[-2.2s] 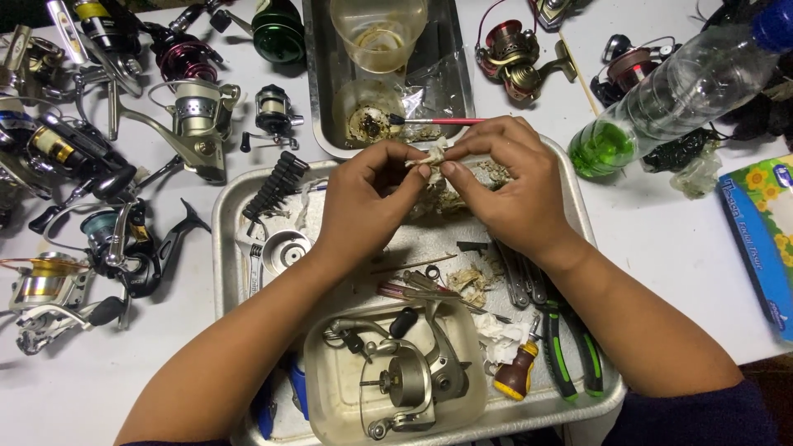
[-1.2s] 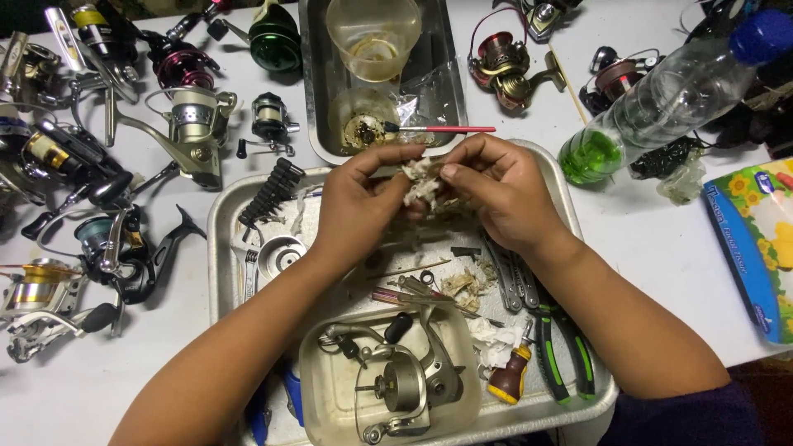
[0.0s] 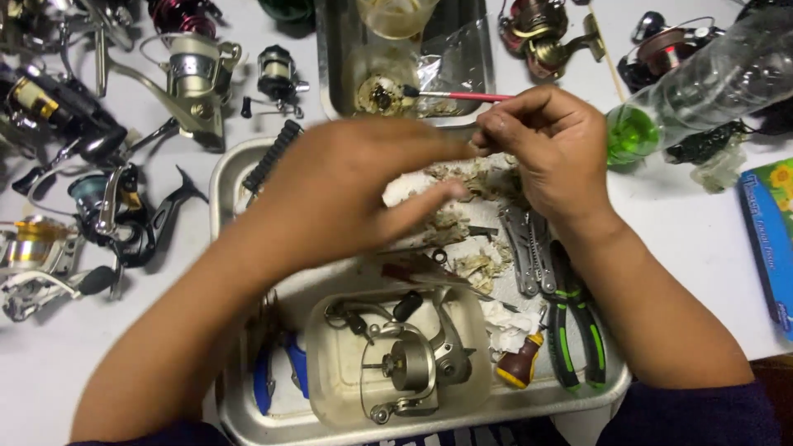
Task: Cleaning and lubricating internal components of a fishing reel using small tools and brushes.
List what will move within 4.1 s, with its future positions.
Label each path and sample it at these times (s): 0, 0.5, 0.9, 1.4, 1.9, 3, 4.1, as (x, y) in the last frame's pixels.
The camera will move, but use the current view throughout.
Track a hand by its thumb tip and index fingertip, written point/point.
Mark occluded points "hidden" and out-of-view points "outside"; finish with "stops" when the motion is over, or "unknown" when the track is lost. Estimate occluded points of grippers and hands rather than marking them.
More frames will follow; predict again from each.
small brown washer: (478, 139) (408, 175) (361, 199) stops
clear plastic cup: (395, 12) (395, 12) (395, 12) (395, 12) (395, 12) outside outside
left hand: (462, 193)/(480, 156) (346, 149)/(357, 128) (311, 140)/(322, 122) (306, 129)/(316, 114) (337, 51)/(346, 35) (349, 34)/(372, 9) outside
right hand: (488, 118)/(494, 115) (389, 182)/(385, 172) (355, 188)/(349, 181) (368, 216)/(374, 201) (390, 203)/(407, 206) outside unknown

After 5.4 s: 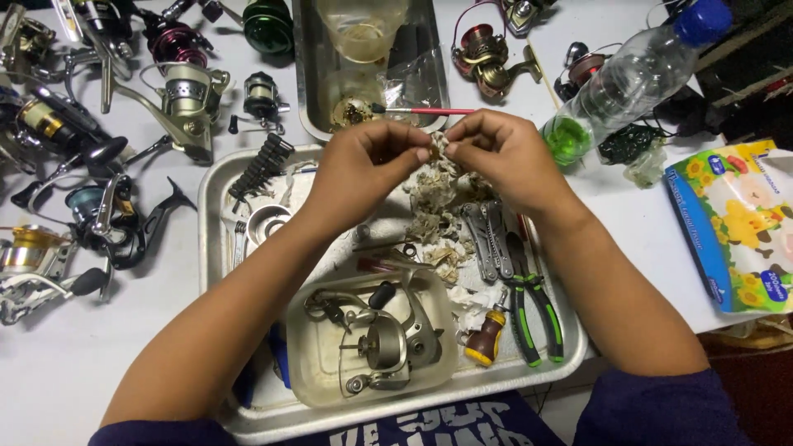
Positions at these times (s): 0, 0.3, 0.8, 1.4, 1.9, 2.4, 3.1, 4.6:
stained crumpled tissue: (432, 181) (438, 190) (427, 202) (438, 180) (439, 181) (433, 189) (437, 176) (436, 184)
small brown washer: (439, 145) (440, 160) (416, 142) (434, 154) (437, 153) (433, 157) (443, 150) (433, 152)
left hand: (425, 156)/(430, 140) (432, 173)/(437, 161) (412, 145)/(416, 133) (423, 166)/(426, 154) (428, 165)/(429, 147) (425, 157)/(426, 129) (428, 173)/(435, 154) (424, 159)/(430, 145)
right hand: (450, 155)/(444, 140) (447, 166)/(441, 150) (437, 206)/(433, 191) (444, 164)/(442, 151) (448, 157)/(441, 152) (434, 168)/(433, 156) (449, 152)/(447, 141) (435, 157)/(428, 154)

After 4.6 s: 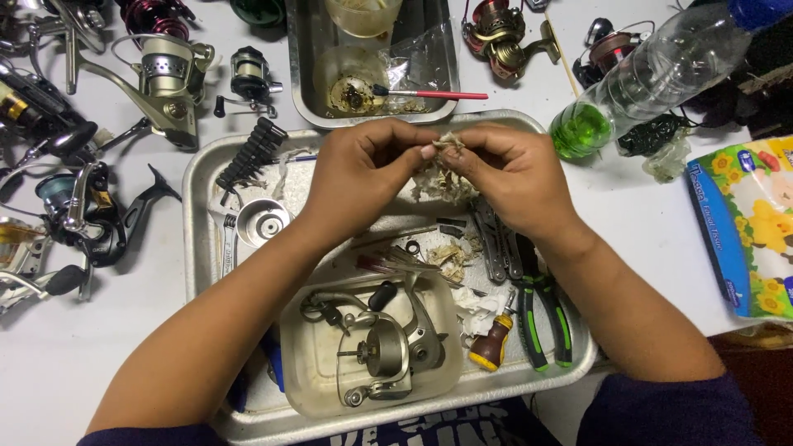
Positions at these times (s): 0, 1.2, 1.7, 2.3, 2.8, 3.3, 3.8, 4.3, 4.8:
stained crumpled tissue: (442, 176) (436, 162) (436, 161) (433, 167) (422, 175) (432, 181) (438, 177) (442, 170) (447, 169)
left hand: (432, 152)/(439, 136) (428, 147)/(432, 118) (423, 143)/(430, 122) (430, 154)/(431, 134) (419, 158)/(425, 124) (426, 161)/(433, 143) (431, 153)/(435, 138) (428, 158)/(436, 145) (428, 165)/(437, 149)
right hand: (444, 150)/(437, 146) (441, 153)/(441, 126) (448, 146)/(446, 129) (449, 135)/(450, 119) (440, 162)/(439, 133) (439, 160)/(442, 135) (442, 151)/(445, 143) (447, 149)/(446, 135) (462, 133)/(458, 129)

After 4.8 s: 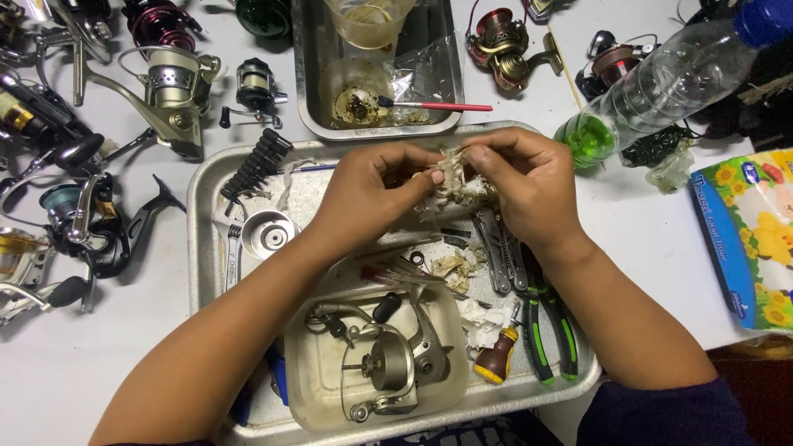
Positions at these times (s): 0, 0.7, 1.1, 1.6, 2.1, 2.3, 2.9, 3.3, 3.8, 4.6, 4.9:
stained crumpled tissue: (454, 182) (424, 206) stops
small brown washer: (461, 154) (461, 133) (390, 196) (336, 212) (335, 211) (335, 211) (335, 211) (335, 211) (335, 211) hidden hidden
small brass-brown washer: hidden hidden hidden hidden hidden hidden hidden hidden hidden (431, 127) (433, 161)
left hand: (435, 180)/(444, 163) (408, 150)/(420, 126) (319, 85)/(316, 117) (317, 85)/(301, 116) (344, 116)/(353, 101) (349, 126)/(357, 114) (344, 121)/(349, 107) (345, 121)/(349, 110) (345, 121)/(350, 109) (423, 157)/(422, 125) (431, 168)/(432, 166)
right hand: (469, 147)/(465, 143) (466, 146)/(470, 126) (392, 197)/(396, 191) (341, 207)/(349, 204) (415, 159)/(412, 157) (401, 1)/(394, 5) (393, 6)/(386, 5) (393, 14)/(390, 14) (379, 28)/outside (433, 118)/(435, 119) (435, 157)/(438, 159)

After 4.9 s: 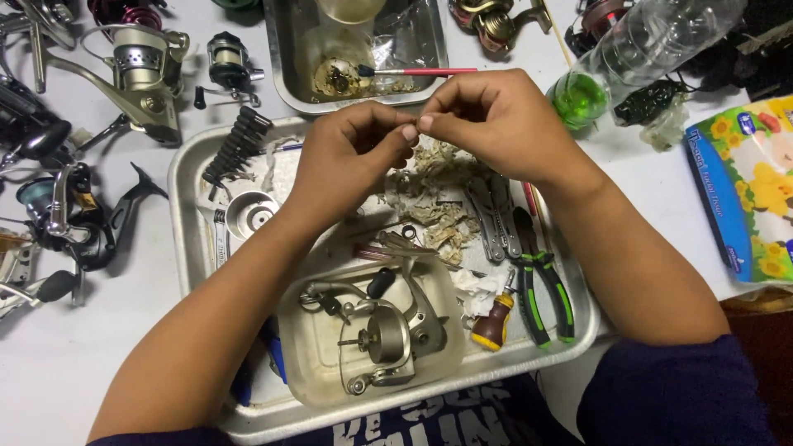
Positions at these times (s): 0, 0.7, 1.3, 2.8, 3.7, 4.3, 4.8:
stained crumpled tissue: (419, 183) (409, 188) (429, 174) (424, 147) (426, 161) (423, 162) (420, 167)
small brass-brown washer: (418, 125) (387, 105) (407, 115) (421, 123) (428, 126) stops
left hand: (415, 132)/(417, 130) (387, 108)/(390, 99) (400, 121)/(405, 106) (420, 128)/(419, 97) (423, 130)/(424, 108) (421, 131)/(420, 113) (424, 134)/(424, 120)
right hand: (420, 120)/(422, 123) (418, 179)/(414, 163) (444, 171)/(438, 167) (428, 133)/(426, 113) (435, 129)/(431, 121) (428, 132)/(423, 126) (429, 135)/(421, 142)

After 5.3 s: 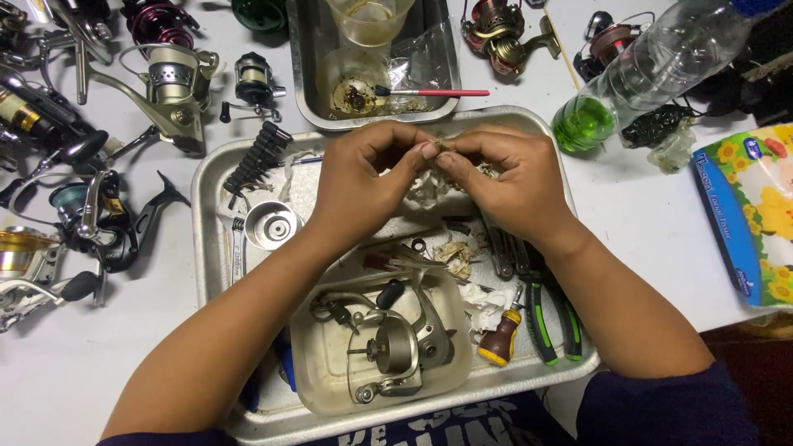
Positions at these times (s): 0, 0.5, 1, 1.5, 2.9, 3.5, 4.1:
stained crumpled tissue: (429, 183) (436, 176) (434, 186) (430, 199) (446, 173) (450, 178) (452, 186)
left hand: (431, 144)/(435, 139) (431, 147)/(439, 137) (433, 155)/(437, 143) (437, 168)/(439, 161) (429, 146)/(427, 141) (439, 158)/(443, 136) (440, 158)/(447, 143)
right hand: (441, 150)/(435, 151) (439, 151)/(436, 150) (440, 155)/(435, 148) (438, 171)/(443, 194) (454, 143)/(455, 143) (449, 147)/(442, 150) (449, 149)/(450, 157)

